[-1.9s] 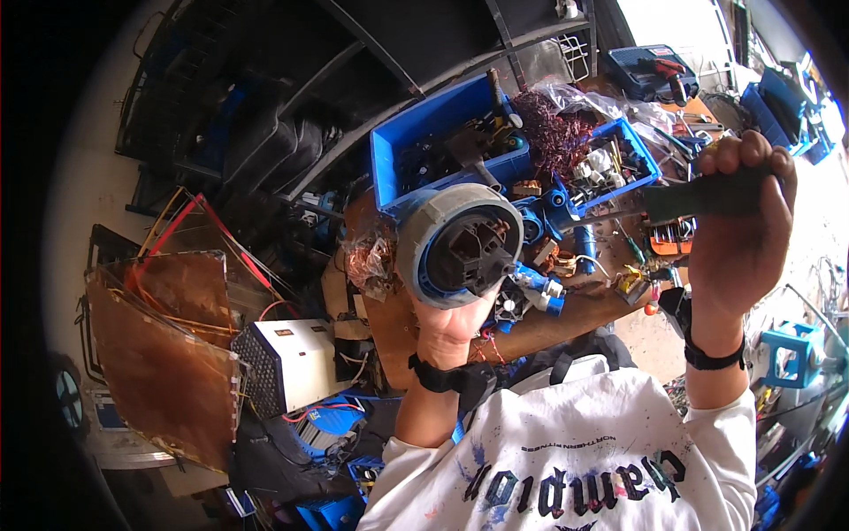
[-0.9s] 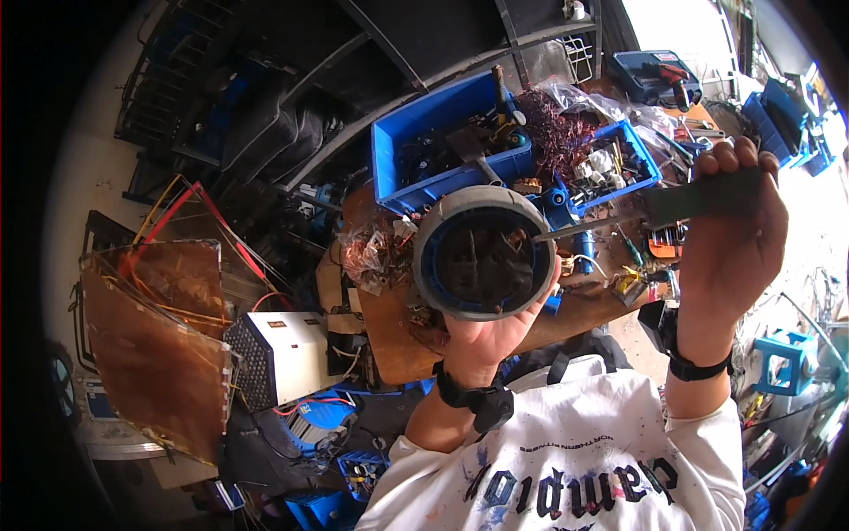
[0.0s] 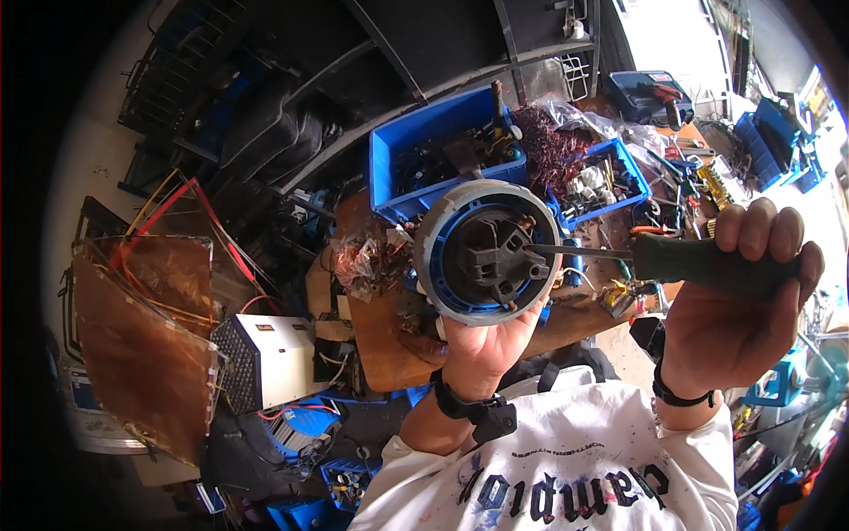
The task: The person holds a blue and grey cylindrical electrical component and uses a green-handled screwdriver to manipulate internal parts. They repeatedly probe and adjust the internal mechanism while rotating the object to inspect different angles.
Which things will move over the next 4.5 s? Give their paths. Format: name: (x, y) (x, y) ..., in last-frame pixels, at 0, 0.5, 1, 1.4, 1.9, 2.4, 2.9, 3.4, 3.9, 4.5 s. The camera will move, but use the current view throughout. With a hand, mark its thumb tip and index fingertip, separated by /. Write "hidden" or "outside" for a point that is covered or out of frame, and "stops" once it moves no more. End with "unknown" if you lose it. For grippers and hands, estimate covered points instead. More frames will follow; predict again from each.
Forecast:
blue and grey industrial plug: (483, 255) (482, 254) (475, 255) (475, 253) (453, 245) (451, 247) (441, 241) (432, 245) (431, 253) (423, 255)
green-handled screwdriver: (670, 259) (660, 278) (663, 270) (648, 278) (617, 234) (604, 240) (622, 259) (623, 275) (604, 316) (594, 314)
right hand: (798, 305)/(796, 283) (787, 373)/(788, 351) (791, 342)/(794, 324) (764, 379)/(767, 355) (724, 289)/(746, 183) (701, 359)/(755, 190) (734, 321)/(768, 200) (733, 315)/(753, 214) (675, 424)/(774, 324) (671, 389)/(731, 297)

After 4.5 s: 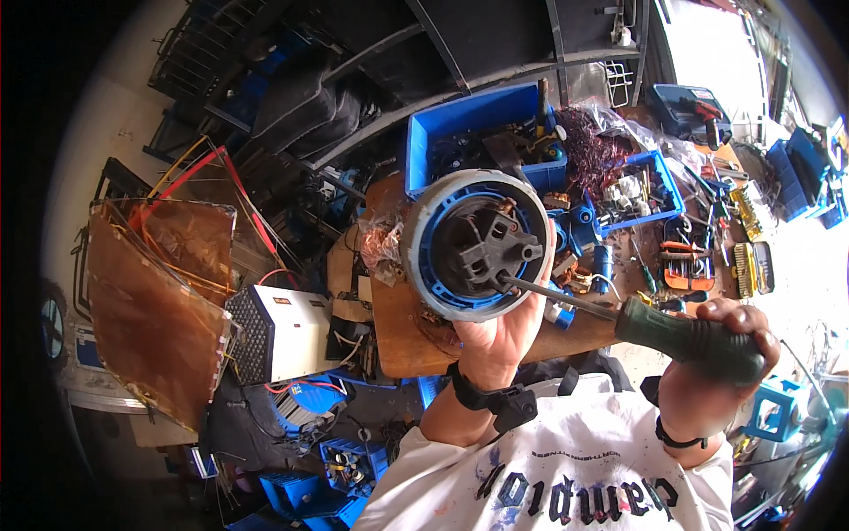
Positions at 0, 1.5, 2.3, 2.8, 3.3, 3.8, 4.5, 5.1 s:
blue and grey industrial plug: (476, 246) (536, 220) (462, 195) (490, 212) (474, 202) (462, 192) stops
green-handled screwdriver: (642, 325) (682, 252) (681, 245) (656, 270) (620, 269) (588, 277) (576, 295) (571, 295)
left hand: (445, 263)/(485, 202) (556, 250)/(529, 181) (437, 201)/(463, 175) (450, 216)/(500, 182) (436, 211)/(488, 168) (422, 199)/(474, 161) (420, 204)/(469, 162) unknown
right hand: (705, 406)/(766, 325) (737, 289)/(761, 248) (743, 278)/(757, 240) (727, 330)/(763, 271) (664, 317)/(702, 271) (612, 320)/(610, 296) (599, 332)/(596, 311) (599, 333)/(590, 315)

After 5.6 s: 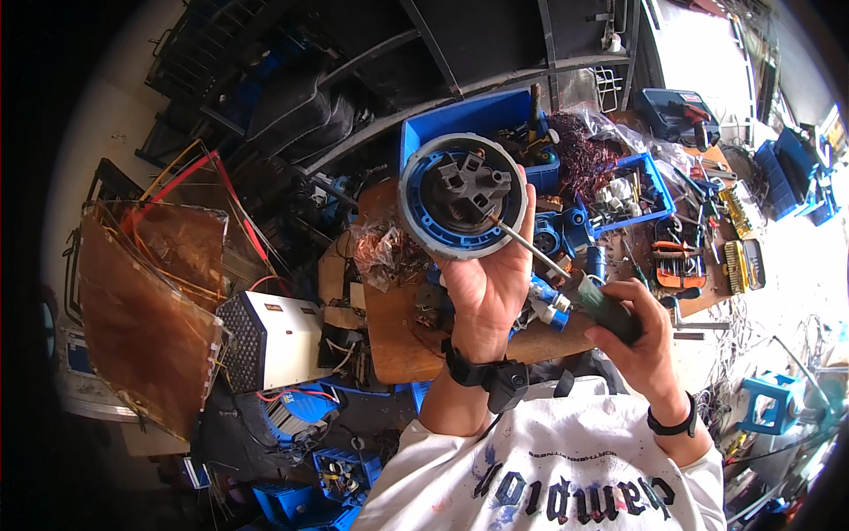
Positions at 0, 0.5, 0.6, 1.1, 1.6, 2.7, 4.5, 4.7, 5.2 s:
blue and grey industrial plug: (463, 196) (459, 195) (458, 195) (459, 210) (507, 234) (508, 226) (606, 211) (621, 208) (627, 197)
green-handled screwdriver: (578, 285) (578, 281) (577, 282) (560, 283) (574, 295) (584, 294) (767, 304) (769, 297) (751, 259)
left hand: (430, 206)/(472, 166) (428, 205)/(469, 164) (429, 206)/(469, 164) (434, 215)/(473, 180) (486, 234)/(513, 213) (482, 233)/(509, 208) (609, 205)/(599, 209) (632, 211)/(609, 198) (640, 203)/(613, 186)
right hand: (591, 328)/(603, 294) (598, 325)/(607, 284) (595, 324)/(608, 281) (586, 325)/(590, 292) (594, 326)/(597, 306) (597, 325)/(603, 298) (765, 323)/(765, 317) (768, 315)/(768, 309) (746, 279)/(740, 273)

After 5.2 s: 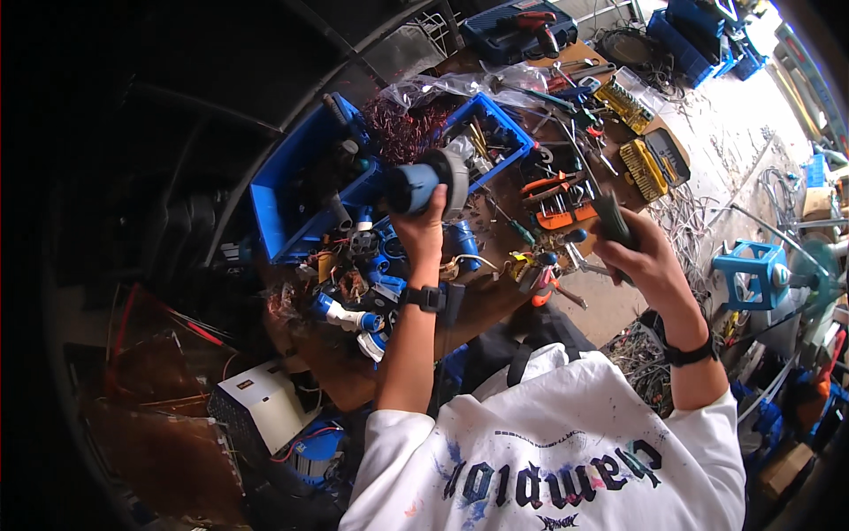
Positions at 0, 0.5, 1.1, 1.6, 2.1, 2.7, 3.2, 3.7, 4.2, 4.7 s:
blue and grey industrial plug: (427, 186) (434, 178) (376, 218) (333, 250) (325, 256) (287, 298) (280, 324) (283, 332) (280, 332) (274, 287)
green-handled screwdriver: (606, 207) (548, 189) (432, 196) (387, 218) (381, 233) (413, 242) (386, 329) (361, 348) (349, 347) (337, 311)
left hand: (441, 188)/(411, 179) (455, 186)/(424, 167) (370, 222)/(364, 202) (343, 263)/(307, 223) (312, 272)/(312, 232) (264, 306)/(284, 272) (262, 327)/(290, 293) (266, 331)/(292, 303) (258, 337)/(281, 300) (259, 325)/(295, 288)
right hand: (598, 244)/(595, 231) (521, 205)/(523, 214) (416, 206)/(402, 201) (381, 233)/(364, 221) (367, 255)/(361, 237) (451, 312)/(439, 259) (431, 379)/(408, 326) (411, 386)/(374, 345) (403, 385)/(360, 347) (387, 365)/(359, 307)

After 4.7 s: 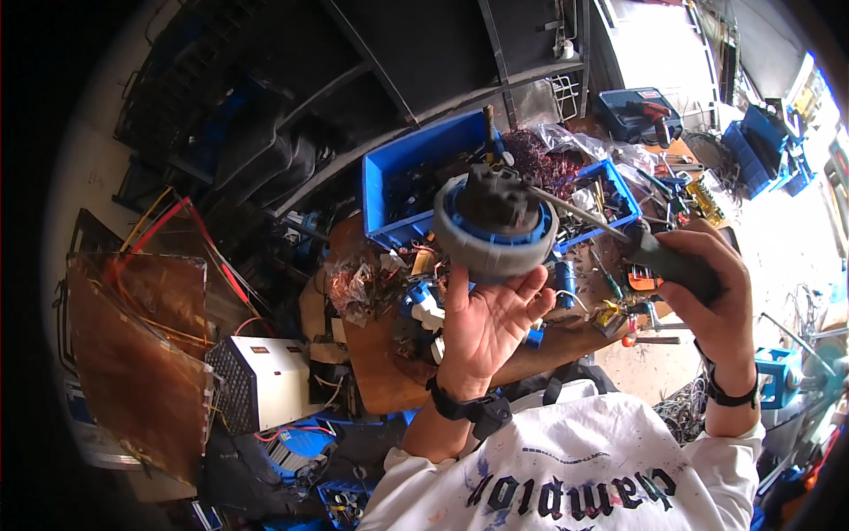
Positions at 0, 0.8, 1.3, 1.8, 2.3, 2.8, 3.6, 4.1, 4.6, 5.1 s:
blue and grey industrial plug: (495, 226) (495, 278) (546, 294) (555, 293) (558, 290) (505, 285) (590, 269) (616, 262) (616, 260) (605, 264)
green-handled screwdriver: (635, 244) (647, 281) (660, 233) (646, 247) (650, 249) (678, 278) (715, 284) (727, 272) (724, 255) (719, 262)
left hand: (452, 257)/(512, 237) (486, 287)/(523, 282) (516, 293)/(563, 294) (506, 296)/(556, 291) (517, 314)/(535, 269) (443, 297)/(492, 267) (556, 300)/(558, 261) (586, 295)/(581, 256) (582, 288)/(583, 253) (573, 295)/(573, 257)
right hand: (667, 291)/(668, 241) (678, 316)/(676, 270) (628, 275)/(619, 265) (615, 286)/(624, 288) (623, 288)/(611, 280) (680, 329)/(680, 284) (746, 315)/(736, 273) (757, 302)/(746, 263) (743, 274)/(745, 237) (750, 281)/(749, 240)

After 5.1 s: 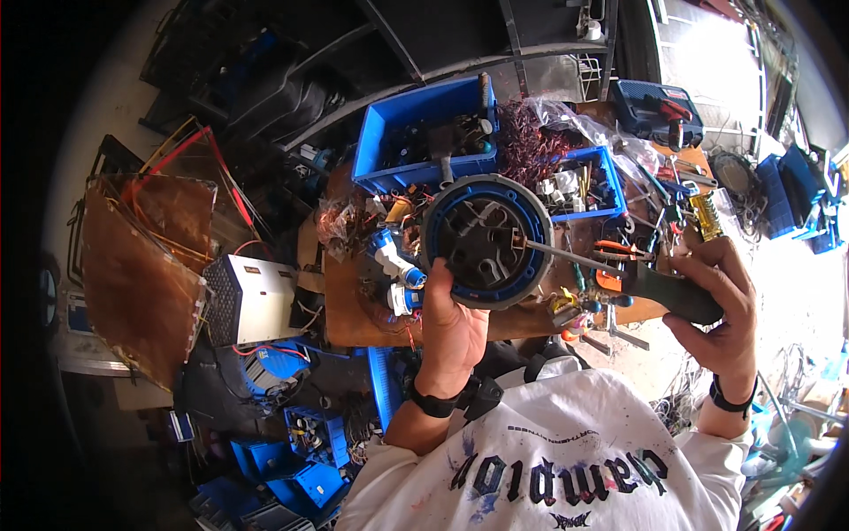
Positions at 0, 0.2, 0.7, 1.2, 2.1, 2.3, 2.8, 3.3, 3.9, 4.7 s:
blue and grey industrial plug: (486, 242) (489, 244) (480, 249) (480, 252) (518, 239) (494, 251) (446, 277) (463, 277) (513, 253) (438, 270)
green-handled screwdriver: (630, 276) (630, 273) (621, 268) (617, 272) (681, 242) (674, 219) (623, 211) (574, 262) (646, 256) (562, 217)
left hand: (430, 262)/(458, 228) (438, 267)/(460, 232) (435, 274)/(456, 237) (433, 274)/(455, 239) (480, 251)/(487, 212) (466, 262)/(470, 222) (419, 289)/(430, 253) (430, 294)/(461, 268) (476, 263)/(503, 242) (409, 291)/(427, 262)
right hand: (673, 313)/(679, 262) (667, 300)/(671, 263) (661, 307)/(666, 257) (650, 304)/(658, 264) (698, 268)/(704, 236) (694, 246)/(695, 208) (652, 232)/(639, 193) (605, 283)/(589, 246) (663, 281)/(651, 240) (590, 230)/(567, 196)

